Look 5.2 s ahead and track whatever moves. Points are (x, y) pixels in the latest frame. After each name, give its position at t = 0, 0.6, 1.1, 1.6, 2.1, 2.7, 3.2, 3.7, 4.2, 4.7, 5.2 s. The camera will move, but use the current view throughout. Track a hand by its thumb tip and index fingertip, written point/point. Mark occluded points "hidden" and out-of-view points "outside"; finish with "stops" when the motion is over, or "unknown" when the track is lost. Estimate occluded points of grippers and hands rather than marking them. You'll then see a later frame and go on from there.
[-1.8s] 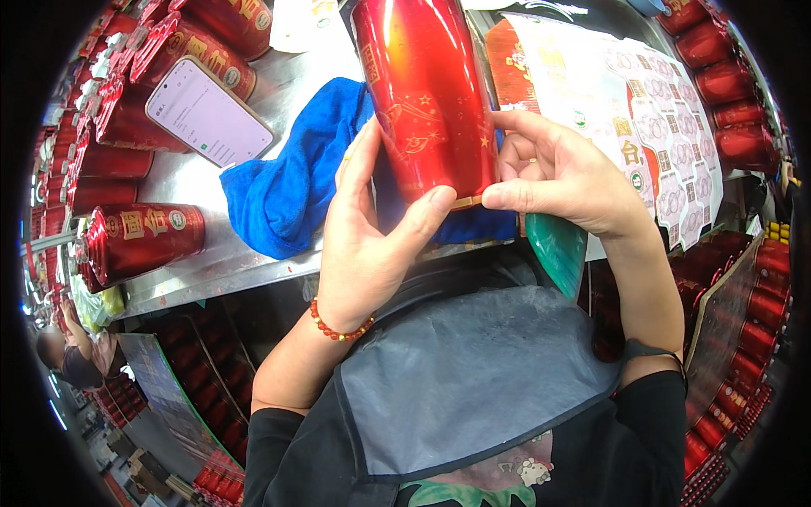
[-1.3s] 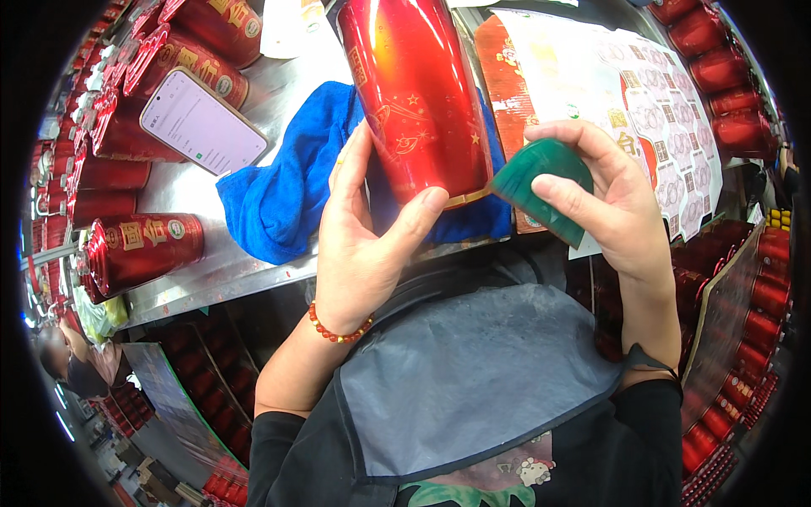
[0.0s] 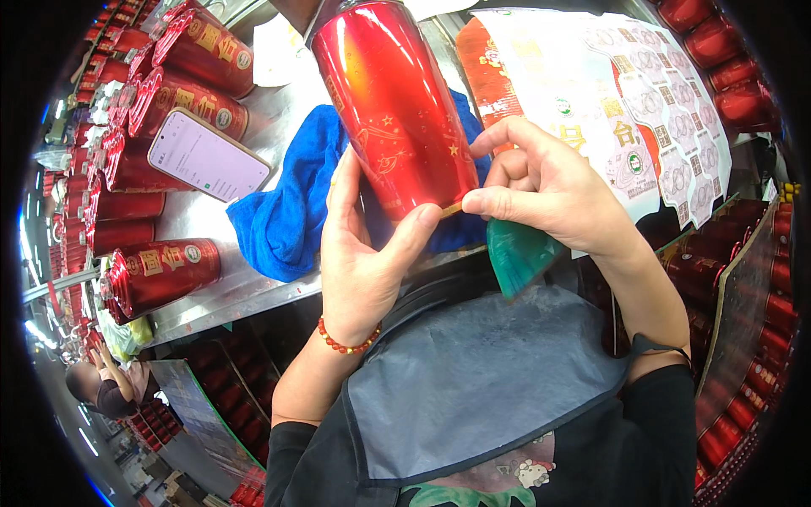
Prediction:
green plastic scraper: (520, 252) (516, 252) (518, 249) (541, 228) (482, 100) (440, 110) (446, 113) (453, 105) (481, 80) (477, 68) (510, 97)
left hand: (437, 209)/(371, 134) (441, 208)/(375, 133) (430, 222)/(350, 145) (415, 256)/(442, 238) (407, 251)/(439, 237) (413, 255)/(429, 238) (408, 258)/(420, 235) (414, 256)/(426, 234) (418, 259)/(429, 236) (416, 261)/(423, 239) (384, 240)/(356, 195)
right hand: (470, 203)/(473, 158) (467, 202)/(472, 157) (457, 206)/(477, 154) (480, 181)/(486, 145) (385, 96)/(389, 77) (336, 94)/(390, 55) (349, 94)/(399, 58) (345, 88)/(403, 57) (370, 66)/(397, 51) (373, 58)/(401, 57) (406, 56)/(423, 36)

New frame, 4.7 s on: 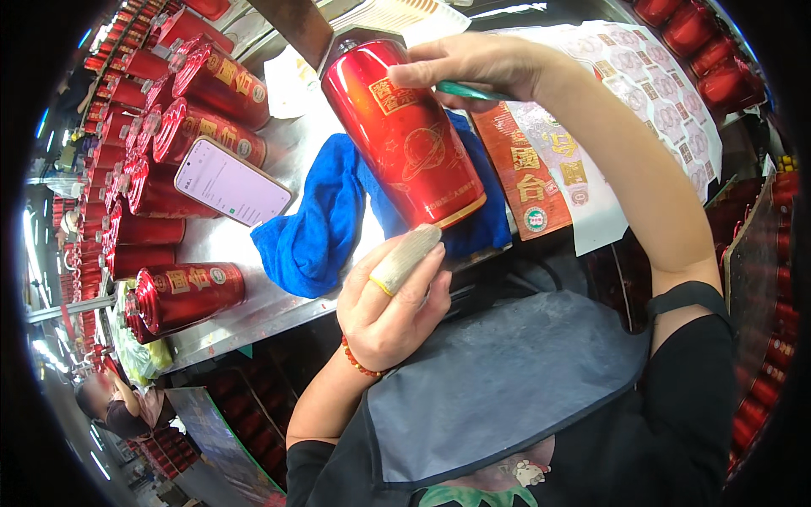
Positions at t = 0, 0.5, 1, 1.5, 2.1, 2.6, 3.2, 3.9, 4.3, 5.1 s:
green plastic scraper: (471, 91) (503, 114) (549, 224) (556, 233) (551, 180) (512, 184) (519, 173) stops
left hand: (433, 269)/(438, 246) (402, 251)/(375, 211) (450, 226)/(373, 168) (429, 228)/(379, 172) (410, 254)/(399, 219) (449, 258)/(473, 239) (434, 252)/(410, 227) (456, 223)/(353, 144) (451, 220)/(356, 145) unknown
right hand: (382, 89)/(403, 86) (409, 86)/(421, 65) (475, 202)/(456, 123) (483, 216)/(467, 131) (474, 151)/(454, 118) (425, 164)/(417, 126) (437, 147)/(425, 119) stops

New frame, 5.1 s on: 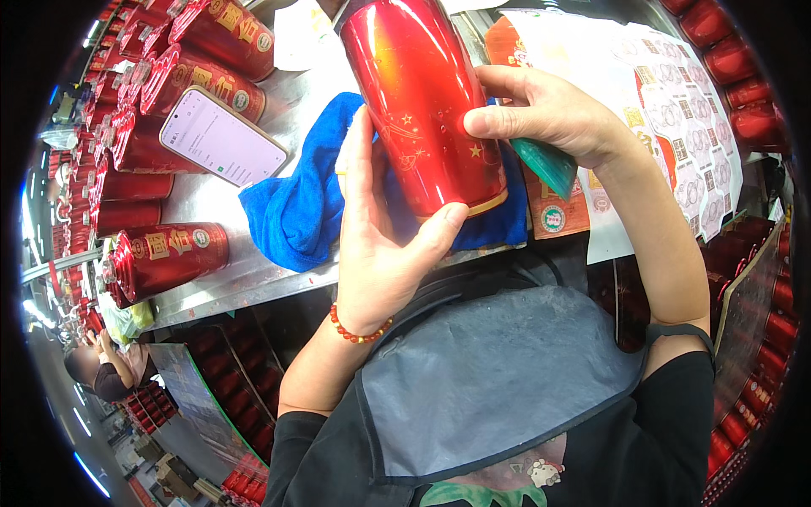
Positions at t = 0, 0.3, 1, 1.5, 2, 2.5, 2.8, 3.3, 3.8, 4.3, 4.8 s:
green plastic scraper: (546, 165) (546, 166) (504, 81) (509, 90) (490, 115) (494, 99) (502, 89) (468, 96) (466, 108) (531, 77) (503, 101)
right hand: (461, 129)/(443, 90) (460, 131)/(440, 92) (403, 63)/(413, 60) (388, 69)/(418, 60) (385, 94)/(430, 50) (386, 79)/(438, 55) (396, 77)/(404, 47) (359, 79)/(403, 50) (362, 89)/(408, 44) (451, 35)/(442, 48) (390, 74)/(401, 47)

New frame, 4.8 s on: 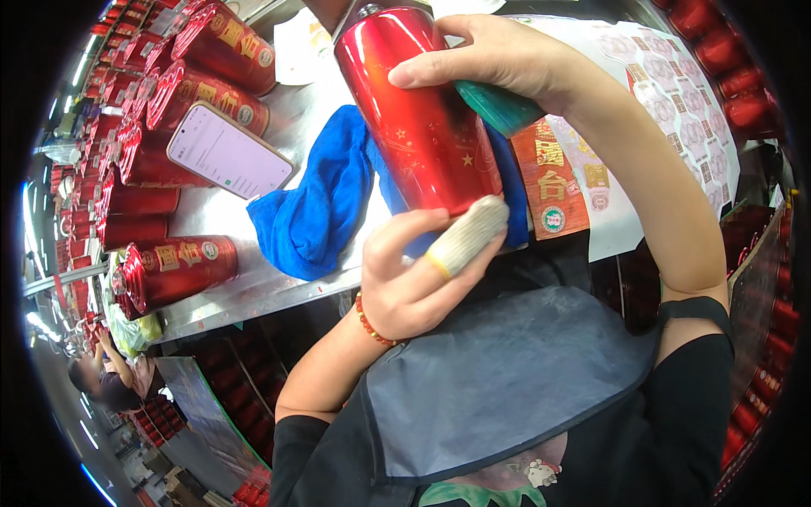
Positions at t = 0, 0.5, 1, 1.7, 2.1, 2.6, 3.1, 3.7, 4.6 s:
red bottle with gold decals: (419, 112) (420, 115) (422, 118) (423, 117) (421, 117) (422, 113) (422, 111) (414, 112) (400, 116)
green plastic scraper: (501, 108) (500, 111) (500, 110) (500, 110) (501, 108) (500, 88) (537, 67) (491, 118) (470, 59)
left hand: (458, 253)/(492, 241) (458, 214)/(364, 125) (469, 215)/(356, 120) (475, 214)/(360, 118) (429, 219)/(359, 147) (446, 255)/(470, 243) (459, 209)/(423, 145) (475, 242)/(510, 214) (443, 221)/(361, 126)
right hand: (392, 85)/(401, 58) (391, 87)/(387, 44) (397, 88)/(377, 47) (402, 88)/(387, 42) (399, 80)/(390, 49) (391, 78)/(403, 57) (439, 12)/(439, 37) (383, 95)/(428, 53) (397, 9)/(412, 67)

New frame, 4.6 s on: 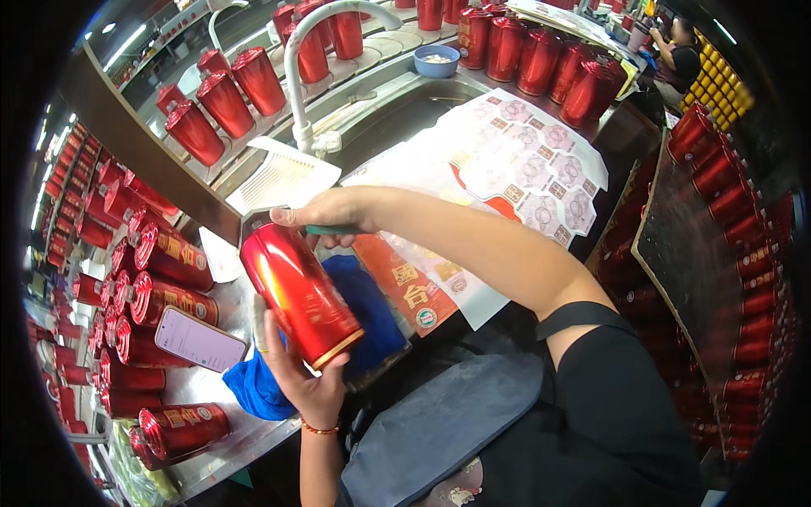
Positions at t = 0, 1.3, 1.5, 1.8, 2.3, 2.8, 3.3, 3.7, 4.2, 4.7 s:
red bottle with gold decals: (299, 292) (366, 285) (316, 291) (312, 294) (318, 279) stops
green plastic scraper: (332, 229) (424, 203) (360, 226) (347, 238) (374, 228) (363, 235) (356, 242) (356, 239) (356, 246) (346, 227)
left hand: (349, 350)/(276, 307) (357, 363)/(324, 327) (338, 360)/(302, 333) (345, 358)/(302, 336) (359, 369)/(360, 347) (356, 376)/(362, 353) (353, 382)/(358, 354) (354, 380)/(359, 353) (358, 382)/(364, 352) (373, 342)/(280, 304)
right hand: (271, 220)/(301, 247) (366, 168)/(372, 197) (292, 198)/(316, 236) (274, 241)/(293, 244) (304, 232)/(310, 235) (294, 245)/(314, 250) (288, 257)/(307, 254) (290, 258)/(307, 248) (290, 263)/(298, 251) (334, 232)/(320, 213)

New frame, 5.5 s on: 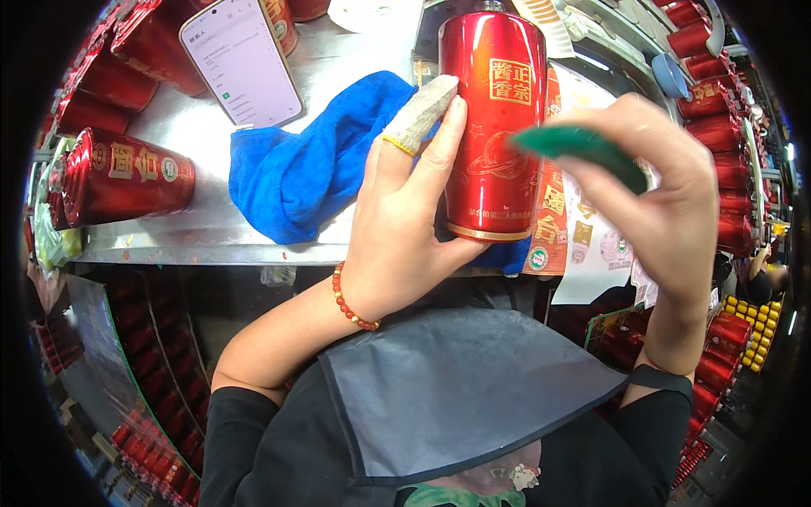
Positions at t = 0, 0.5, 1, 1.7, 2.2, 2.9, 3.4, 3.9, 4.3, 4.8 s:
green plastic scraper: (580, 152) (597, 170) (610, 175) (543, 243) (543, 253) (532, 249) (601, 228) (558, 143) (594, 147) (568, 93)
left hand: (484, 220)/(467, 95) (485, 220)/(462, 98) (471, 262)/(499, 237) (480, 235)/(469, 129) (458, 213)/(448, 114) (448, 219)/(433, 122) (471, 253)/(510, 222) (491, 201)/(426, 90) (475, 149)/(428, 80) (456, 140)/(433, 82)
right hand: (561, 188)/(544, 147) (571, 207)/(558, 175) (596, 184)/(606, 155) (540, 245)/(552, 209) (537, 271)/(533, 253) (535, 279)/(531, 257) (591, 232)/(608, 201) (556, 124)/(543, 89) (576, 163)/(580, 117) (553, 116)/(541, 80)

